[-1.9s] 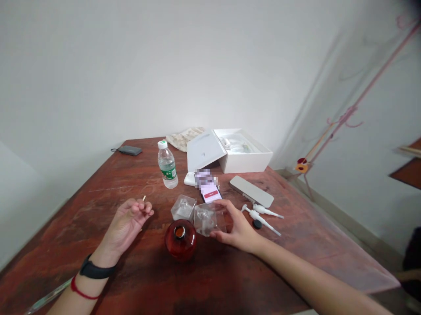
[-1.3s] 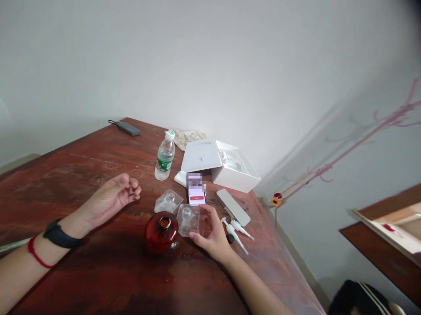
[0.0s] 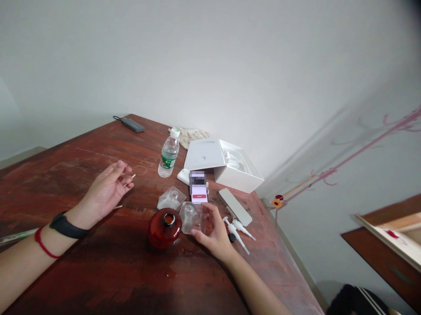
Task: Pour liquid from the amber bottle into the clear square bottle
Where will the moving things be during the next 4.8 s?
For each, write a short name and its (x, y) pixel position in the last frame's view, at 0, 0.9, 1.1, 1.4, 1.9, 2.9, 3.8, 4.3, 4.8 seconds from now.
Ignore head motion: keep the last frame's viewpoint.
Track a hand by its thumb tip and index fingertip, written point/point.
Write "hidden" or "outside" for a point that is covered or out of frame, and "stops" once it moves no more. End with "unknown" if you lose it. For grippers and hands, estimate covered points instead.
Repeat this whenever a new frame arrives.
clear square bottle: (193, 218) (190, 216) (191, 215) (191, 216) (191, 215) (200, 213) (200, 207) (199, 206) (196, 207)
clear square bottle: (171, 199) (171, 199) (171, 199) (171, 199) (171, 199) (171, 199) (171, 199) (171, 195) (163, 190)
thin wooden stick: (130, 179) (130, 179) (132, 178) (132, 178) (131, 178) (134, 177) (120, 190) stops
left hand: (121, 158)/(123, 167) (136, 158)/(127, 176) (142, 162)/(133, 178) (145, 169)/(137, 174) (143, 173)/(138, 170) (151, 182)/(144, 182) (165, 210)/(172, 177) (166, 204)/(174, 177) (159, 200)/(162, 176)
right hand: (190, 232)/(200, 207) (188, 232)/(198, 207) (189, 232)/(199, 205) (189, 232)/(198, 206) (188, 232)/(196, 206) (203, 217)/(208, 204) (200, 215)/(205, 195) (199, 215)/(204, 195) (191, 224)/(202, 200)

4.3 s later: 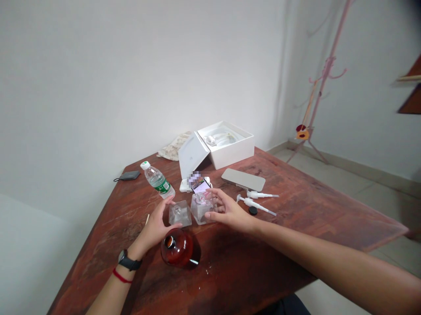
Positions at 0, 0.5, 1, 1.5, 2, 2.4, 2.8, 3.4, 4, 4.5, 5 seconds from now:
clear square bottle: (203, 208) (202, 210) (205, 209) (207, 210) (205, 213) (204, 215) (205, 216) (205, 216) (204, 216) (201, 217) (198, 218)
clear square bottle: (180, 214) (171, 215) stops
left hand: (181, 224)/(174, 198) (173, 225)/(163, 205) (170, 224)/(175, 223) (174, 229)/(182, 230) (174, 226)/(182, 226) (175, 226)/(182, 227) (176, 229)/(183, 231) (177, 230)/(184, 234) (178, 231)/(183, 236) (181, 236)/(187, 237) (179, 236)/(185, 226)
right hand: (204, 218)/(205, 194) (204, 228)/(205, 200) (207, 223)/(209, 198) (209, 224)/(211, 199) (209, 227)/(208, 199) (209, 230)/(205, 200) (210, 230)/(205, 200) (208, 230)/(206, 201) (208, 230)/(205, 202) (207, 229)/(201, 203) (203, 231)/(209, 211)

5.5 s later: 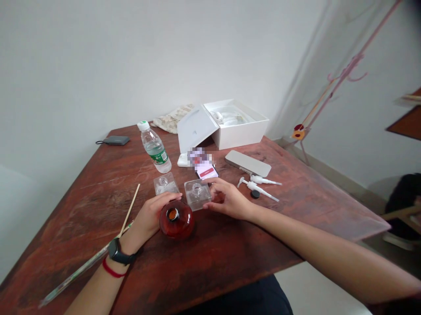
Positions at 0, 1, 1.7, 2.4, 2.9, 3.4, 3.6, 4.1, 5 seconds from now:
clear square bottle: (198, 194) (198, 194) (194, 192) (194, 193) (191, 192) (186, 191) stops
left hand: (177, 208)/(183, 201) (178, 207)/(182, 203) (178, 205)/(182, 188) (182, 207)/(183, 182) (181, 207)/(186, 185) (182, 207)/(182, 182) stops
right hand: (203, 207)/(216, 202) (203, 207)/(213, 199) (198, 207)/(209, 196) (200, 208)/(210, 198) (198, 208)/(208, 195) (200, 208)/(201, 194) (201, 210)/(198, 195) (202, 214)/(195, 191) (203, 212)/(195, 189)

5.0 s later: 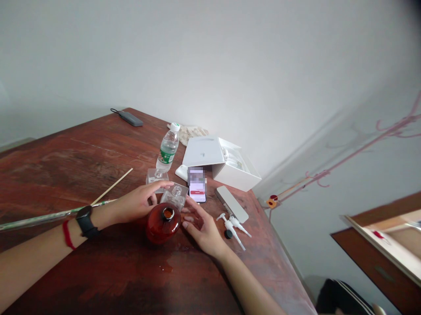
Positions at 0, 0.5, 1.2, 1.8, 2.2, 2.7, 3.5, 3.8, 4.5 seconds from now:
right hand: (181, 225)/(183, 200) (181, 225)/(184, 200) (185, 222)/(185, 202) (186, 219)/(183, 217) (185, 221)/(180, 221) (189, 222)/(181, 221) (198, 216)/(186, 231) (202, 211)/(191, 233) (201, 211)/(193, 215)

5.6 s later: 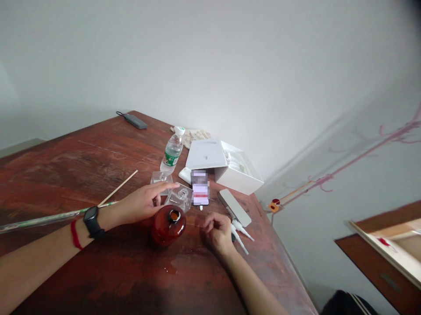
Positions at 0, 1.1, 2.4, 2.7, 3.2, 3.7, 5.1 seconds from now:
amber bottle: (168, 226) (168, 226) (175, 234) (176, 240) (185, 235) (185, 237) (187, 240)
clear square bottle: (180, 199) (180, 199) (180, 199) (184, 206) (184, 205) (182, 208) (180, 210)
left hand: (170, 209)/(178, 189) (164, 209)/(174, 186) (172, 212)/(178, 191) (173, 215)/(179, 193) (174, 214)/(178, 193) (169, 216)/(179, 197) (164, 222)/(178, 196)
right hand: (211, 235)/(204, 231) (214, 220)/(215, 223) (164, 278)/(172, 217) (165, 282)/(174, 220) (172, 271)/(183, 216) (172, 278)/(182, 217) (176, 281)/(182, 222)

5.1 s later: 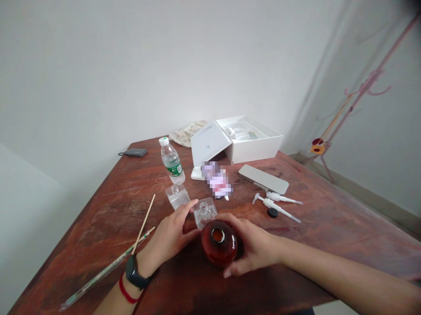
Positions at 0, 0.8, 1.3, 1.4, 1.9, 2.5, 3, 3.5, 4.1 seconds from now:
amber bottle: (219, 242) (224, 242) (226, 241) (226, 241) (226, 242) (225, 242) (227, 239) (240, 210) (254, 184)
right hand: (228, 285)/(210, 225) (234, 298)/(211, 225) (236, 299)/(214, 226) (235, 298)/(214, 226) (236, 299)/(214, 227) (237, 300)/(214, 227) (234, 290)/(215, 224) (245, 238)/(235, 191) (251, 189)/(253, 175)

